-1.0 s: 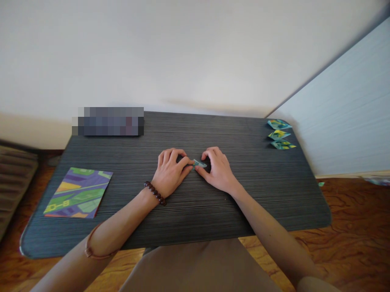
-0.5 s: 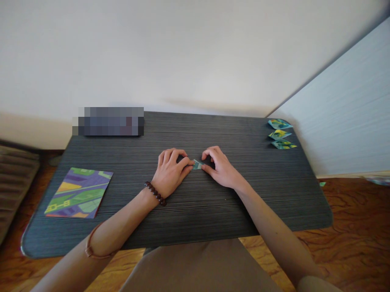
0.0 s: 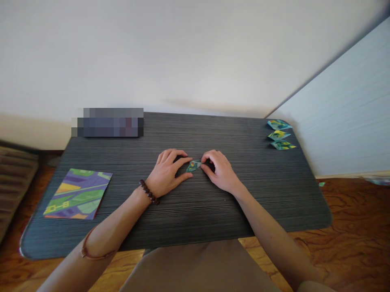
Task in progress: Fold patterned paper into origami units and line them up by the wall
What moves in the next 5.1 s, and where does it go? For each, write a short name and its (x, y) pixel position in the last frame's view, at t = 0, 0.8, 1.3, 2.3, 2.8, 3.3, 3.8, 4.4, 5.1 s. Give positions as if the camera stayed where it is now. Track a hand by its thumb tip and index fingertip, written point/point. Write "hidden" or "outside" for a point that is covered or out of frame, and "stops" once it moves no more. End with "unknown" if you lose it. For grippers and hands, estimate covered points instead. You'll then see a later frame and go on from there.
green patterned origami paper: (194, 165) (196, 165) (193, 167) (190, 158) (190, 160) (190, 164) (194, 164) (192, 165) (191, 167)
left hand: (191, 173)/(192, 159) (190, 170)/(196, 164) (190, 167)/(192, 166) (192, 163)/(189, 157) (191, 164)/(192, 154) (191, 164)/(194, 155) (193, 168)/(198, 159) (186, 166)/(183, 170) (187, 166)/(184, 169)
right hand: (204, 166)/(203, 163) (203, 164)/(203, 164) (198, 168)/(197, 170) (195, 168)/(198, 171) (194, 170)/(196, 172) (194, 171)/(196, 173) (197, 168)/(202, 176) stops

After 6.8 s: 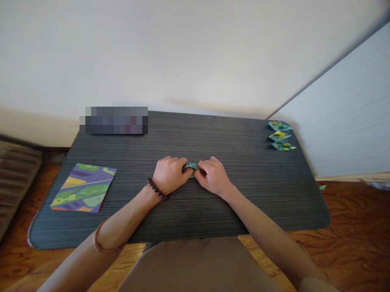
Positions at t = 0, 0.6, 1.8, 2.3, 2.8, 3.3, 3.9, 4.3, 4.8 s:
left hand: (190, 166)/(184, 171) (188, 166)/(182, 170) (190, 164)/(189, 168) (192, 165)/(193, 158) (190, 161)/(190, 156) (192, 164)/(193, 159) stops
right hand: (197, 170)/(201, 176) (196, 169)/(201, 174) (197, 166)/(201, 173) (198, 167)/(198, 158) (201, 166)/(196, 162) (203, 167)/(194, 163) (199, 166)/(198, 160) (197, 166)/(197, 164) (198, 163)/(199, 164)

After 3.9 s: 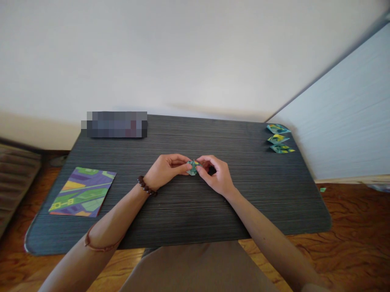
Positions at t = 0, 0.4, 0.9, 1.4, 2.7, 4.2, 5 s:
green patterned origami paper: (193, 167) (192, 167) (192, 166) (193, 169) (194, 172) (194, 171) (194, 156)
left hand: (192, 168)/(192, 164) (192, 168)/(191, 165) (194, 172)/(193, 164) (195, 175)/(194, 172) (194, 169)/(193, 169) (192, 166)/(192, 166) (181, 154)/(180, 153)
right hand: (198, 170)/(198, 163) (196, 169)/(196, 167) (197, 166)/(198, 167) (198, 167)/(198, 169) (198, 167)/(199, 169) (198, 167)/(197, 167) (211, 156)/(210, 156)

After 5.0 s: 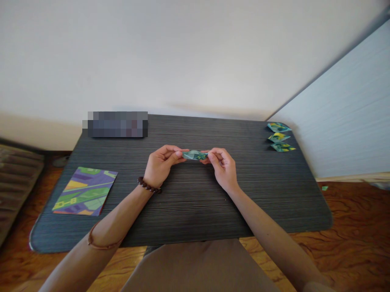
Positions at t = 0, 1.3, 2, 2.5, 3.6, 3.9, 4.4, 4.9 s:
green patterned origami paper: (195, 155) (193, 160) (192, 165) stops
left hand: (182, 153)/(181, 152) (188, 162)/(185, 160) (191, 167)/(190, 157) (190, 168)/(189, 169) stops
right hand: (211, 155)/(210, 155) (202, 164)/(203, 157) (198, 165)/(197, 160) (197, 166)/(196, 165) stops

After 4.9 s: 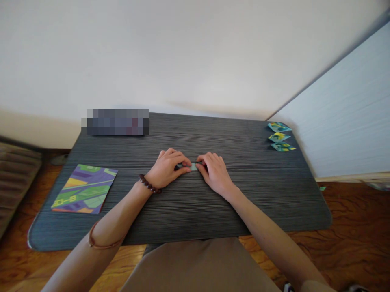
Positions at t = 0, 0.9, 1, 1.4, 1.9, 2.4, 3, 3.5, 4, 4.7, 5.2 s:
left hand: (191, 169)/(190, 167) (187, 170)/(190, 168) (187, 170)/(189, 168) (189, 169)/(191, 167) (188, 170)/(191, 164) (191, 167)/(192, 166) (187, 162)/(187, 166) (191, 168)/(191, 171) (192, 168)/(192, 177) (190, 166)/(191, 177) (193, 168)/(193, 170)
right hand: (198, 165)/(198, 163) (202, 165)/(199, 164) (203, 165)/(200, 163) (198, 167)/(198, 164) (196, 170)/(197, 164) (199, 168)/(197, 170) (204, 164)/(204, 170) (199, 168)/(201, 171) (197, 172)/(204, 176) (201, 167)/(205, 178) (199, 170)/(199, 173)

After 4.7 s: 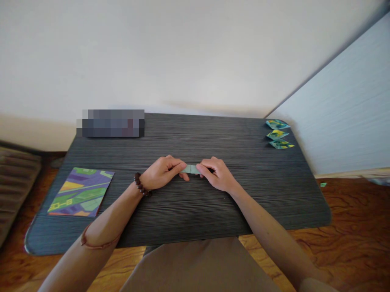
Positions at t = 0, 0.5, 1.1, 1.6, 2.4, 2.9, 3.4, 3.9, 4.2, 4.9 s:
left hand: (186, 166)/(188, 178) (190, 169)/(190, 170) (190, 169)/(190, 171) (185, 167)/(185, 169) (185, 171)/(189, 163) (184, 167)/(189, 164) (186, 168)/(187, 168) (189, 171)/(191, 171) (188, 169)/(190, 165) (187, 170)/(190, 165)
right hand: (198, 167)/(202, 178) (196, 170)/(196, 173) (196, 170)/(195, 173) (200, 165)/(199, 170) (197, 164)/(197, 164) (193, 172)/(191, 166) (195, 168)/(193, 168) (195, 170)/(194, 172) (197, 167)/(195, 167) (194, 169)/(196, 169)

